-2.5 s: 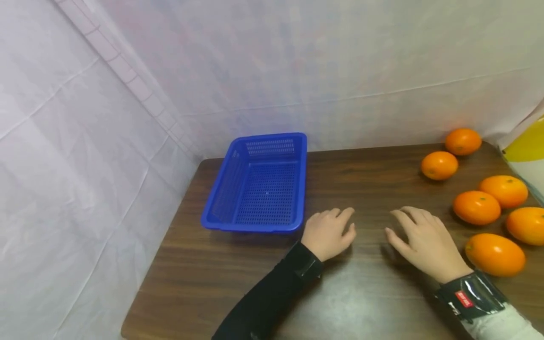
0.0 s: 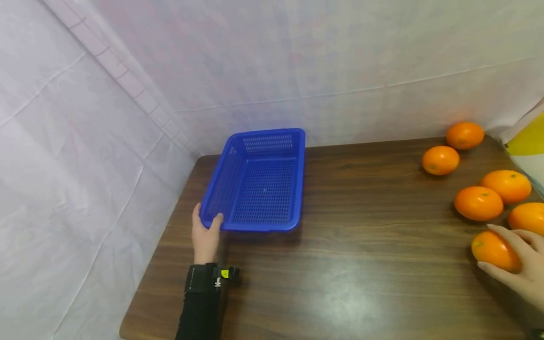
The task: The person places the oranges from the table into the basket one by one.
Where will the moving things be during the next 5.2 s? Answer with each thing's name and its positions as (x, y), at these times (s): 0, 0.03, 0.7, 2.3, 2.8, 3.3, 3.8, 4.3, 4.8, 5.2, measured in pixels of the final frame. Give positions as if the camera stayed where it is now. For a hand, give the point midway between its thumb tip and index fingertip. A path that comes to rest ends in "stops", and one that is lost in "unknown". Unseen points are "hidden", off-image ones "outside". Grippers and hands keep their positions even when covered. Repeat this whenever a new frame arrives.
orange: (498, 251) (499, 251) (499, 254) hidden hidden (450, 225) (411, 212) (390, 209) (374, 206) (360, 200)
left hand: (208, 208) (208, 208) (209, 209) (216, 226) stops

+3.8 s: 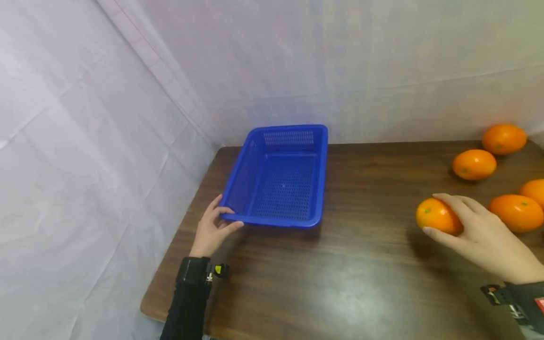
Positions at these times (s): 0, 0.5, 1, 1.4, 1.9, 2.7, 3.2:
orange: (439, 217) (417, 212) (399, 208) (384, 201) (365, 195) (326, 193) (309, 197)
right hand: (424, 210) (403, 206) (385, 203) (371, 197) (352, 192) (314, 192) (299, 195)

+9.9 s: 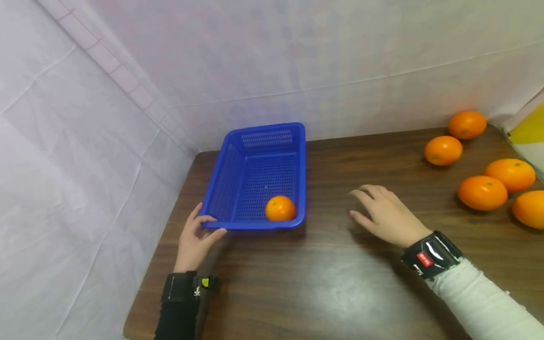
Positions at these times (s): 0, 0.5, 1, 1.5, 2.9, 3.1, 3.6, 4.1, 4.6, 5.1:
right hand: (348, 202) (364, 202) (384, 200) (397, 199) (436, 190) (445, 186) (462, 183) stops

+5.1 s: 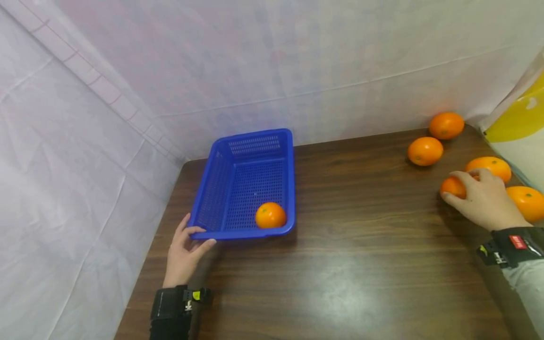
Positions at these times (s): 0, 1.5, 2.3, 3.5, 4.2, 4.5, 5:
orange: (462, 189) (460, 190) (432, 180) (375, 177) (347, 174) (332, 174) (315, 176)
right hand: (443, 183) (439, 182) (412, 175) (357, 174) (333, 173) (319, 175) (302, 178)

